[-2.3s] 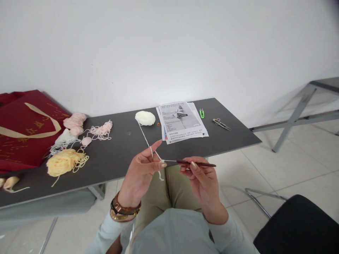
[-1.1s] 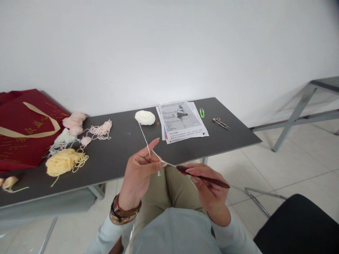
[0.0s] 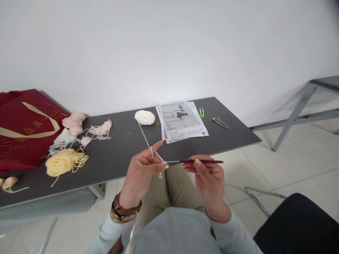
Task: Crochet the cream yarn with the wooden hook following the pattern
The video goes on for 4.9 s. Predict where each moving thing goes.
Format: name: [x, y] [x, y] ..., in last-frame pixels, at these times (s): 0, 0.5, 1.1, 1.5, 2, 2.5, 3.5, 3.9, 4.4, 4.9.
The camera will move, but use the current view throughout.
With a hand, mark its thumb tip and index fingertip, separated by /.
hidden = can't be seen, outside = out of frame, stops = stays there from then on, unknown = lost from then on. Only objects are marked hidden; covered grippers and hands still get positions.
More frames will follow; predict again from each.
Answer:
wooden-handled crochet hook: [193, 162] [192, 161] [187, 162] [186, 161] [184, 159] [189, 160] [193, 165] [194, 165] [195, 162] [186, 158]
left hand: [168, 165]/[163, 142] [167, 165]/[163, 141] [167, 164]/[160, 141] [167, 164]/[160, 142] [168, 163]/[160, 143] [166, 162]/[158, 141] [165, 164]/[160, 142] [165, 164]/[156, 142] [167, 170]/[166, 149] [169, 167]/[166, 148]
right hand: [196, 161]/[194, 159] [195, 161]/[194, 158] [188, 159]/[188, 159] [189, 157]/[187, 158] [187, 155]/[185, 156] [192, 158]/[190, 157] [194, 166]/[194, 162] [194, 167]/[195, 163] [198, 161]/[195, 159] [191, 152]/[190, 157]

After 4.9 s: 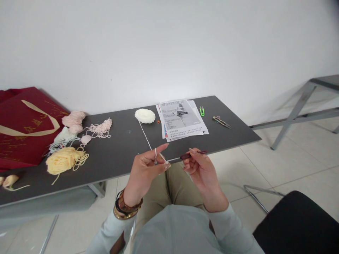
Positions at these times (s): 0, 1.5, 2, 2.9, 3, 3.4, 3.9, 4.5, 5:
wooden-handled crochet hook: [187, 156] [182, 155] [182, 155] [182, 160] [181, 158] [185, 153] [190, 149] [199, 156] [193, 161]
cream yarn crochet stitches: [167, 164] [166, 159] [165, 159] [167, 157] [168, 158] [169, 162] [170, 163] [168, 163] [167, 159]
left hand: [170, 165]/[167, 146] [169, 161]/[167, 143] [169, 161]/[165, 144] [168, 157]/[164, 141] [169, 158]/[165, 141] [173, 161]/[169, 145] [173, 164]/[170, 147] [172, 163]/[167, 146] [168, 158]/[163, 143]
right hand: [192, 150]/[191, 155] [184, 150]/[183, 156] [184, 150]/[184, 155] [184, 161]/[182, 157] [185, 157]/[181, 155] [191, 148]/[186, 151] [195, 143]/[192, 148] [196, 154]/[194, 156] [191, 162]/[188, 161]

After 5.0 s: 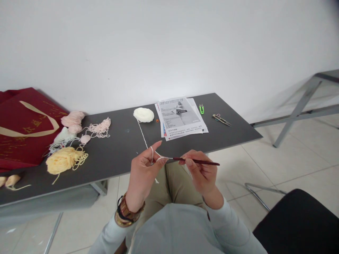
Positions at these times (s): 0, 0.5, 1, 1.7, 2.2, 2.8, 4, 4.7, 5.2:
wooden-handled crochet hook: [190, 161] [182, 169] [182, 167] [184, 164] [191, 162] [200, 160] [187, 156] [184, 157] [182, 173]
cream yarn crochet stitches: [164, 159] [163, 156] [162, 156] [163, 155] [162, 156] [164, 166] [165, 159] [164, 159] [160, 160]
left hand: [166, 158]/[160, 142] [164, 156]/[158, 139] [163, 156]/[158, 140] [163, 157]/[159, 138] [162, 158]/[157, 137] [164, 167]/[166, 147] [168, 160]/[173, 146] [169, 160]/[162, 146] [163, 162]/[165, 147]
right hand: [188, 162]/[185, 160] [180, 171]/[178, 166] [182, 169]/[181, 166] [186, 168]/[183, 162] unknown

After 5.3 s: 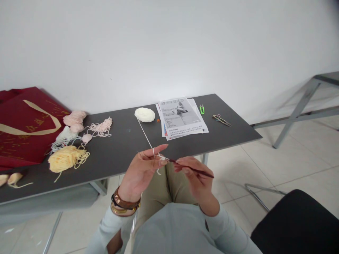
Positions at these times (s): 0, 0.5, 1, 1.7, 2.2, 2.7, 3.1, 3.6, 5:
wooden-handled crochet hook: [185, 167] [190, 162] [192, 164] [194, 163] [193, 160] [194, 162] [195, 166] [187, 158] [188, 157]
left hand: [165, 161]/[166, 146] [165, 160]/[163, 144] [165, 161]/[163, 145] [164, 161]/[160, 144] [164, 161]/[165, 160] [165, 166]/[165, 149] [162, 166]/[165, 151] [167, 158]/[163, 143] [168, 160]/[164, 143]
right hand: [184, 168]/[180, 163] [194, 160]/[189, 157] [195, 166]/[193, 162] [195, 163]/[193, 159] [195, 159]/[192, 156] [196, 161]/[193, 157] [195, 167]/[193, 163] [190, 156]/[185, 153] [193, 154]/[189, 153]

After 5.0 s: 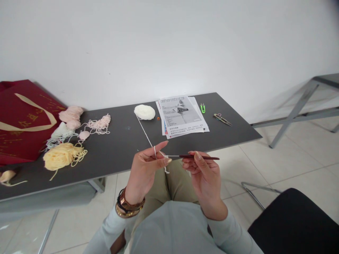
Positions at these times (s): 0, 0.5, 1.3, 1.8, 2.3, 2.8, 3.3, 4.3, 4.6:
wooden-handled crochet hook: [191, 157] [193, 160] [199, 179] [201, 176] [204, 168] [203, 167] [203, 175] [202, 163] [200, 162]
cream yarn crochet stitches: [166, 158] [166, 159] [165, 161] [165, 162] [166, 164] [166, 165] [163, 164] [167, 162] [167, 163]
left hand: [170, 160]/[166, 142] [170, 160]/[166, 142] [167, 160]/[160, 142] [166, 163]/[160, 144] [168, 166]/[167, 147] [168, 166]/[169, 149] [167, 165]/[166, 149] [171, 165]/[171, 148] [173, 164]/[174, 150]
right hand: [196, 154]/[192, 153] [199, 158]/[195, 156] [195, 181]/[191, 178] [199, 178]/[197, 174] [204, 168]/[203, 164] [203, 168]/[201, 164] [198, 177]/[195, 177] [204, 164]/[202, 159] [204, 163]/[202, 159]

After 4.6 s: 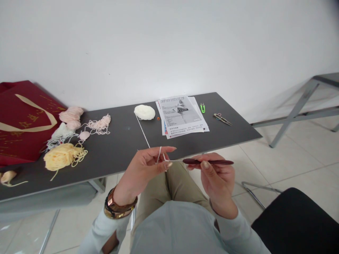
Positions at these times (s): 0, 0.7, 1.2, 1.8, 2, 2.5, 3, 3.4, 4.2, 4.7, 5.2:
wooden-handled crochet hook: [200, 162] [199, 161] [200, 162] [200, 162] [199, 162] [203, 176] [203, 191] [209, 178] [203, 161] [199, 158] [192, 158]
left hand: [172, 164]/[174, 149] [174, 162]/[171, 143] [174, 161]/[170, 143] [173, 160]/[168, 140] [173, 161]/[168, 141] [170, 161]/[163, 142] [168, 163]/[159, 143] [169, 165]/[162, 145] [173, 165]/[173, 147] [177, 161]/[179, 145] [177, 161]/[174, 144]
right hand: [204, 162]/[201, 158] [205, 159]/[204, 157] [204, 161]/[202, 159] [203, 161]/[202, 158] [204, 161]/[203, 158] [202, 178]/[201, 175] [202, 195]/[194, 192] [208, 179]/[211, 174] [208, 160]/[207, 157] [203, 156]/[200, 156] [195, 155]/[194, 158]

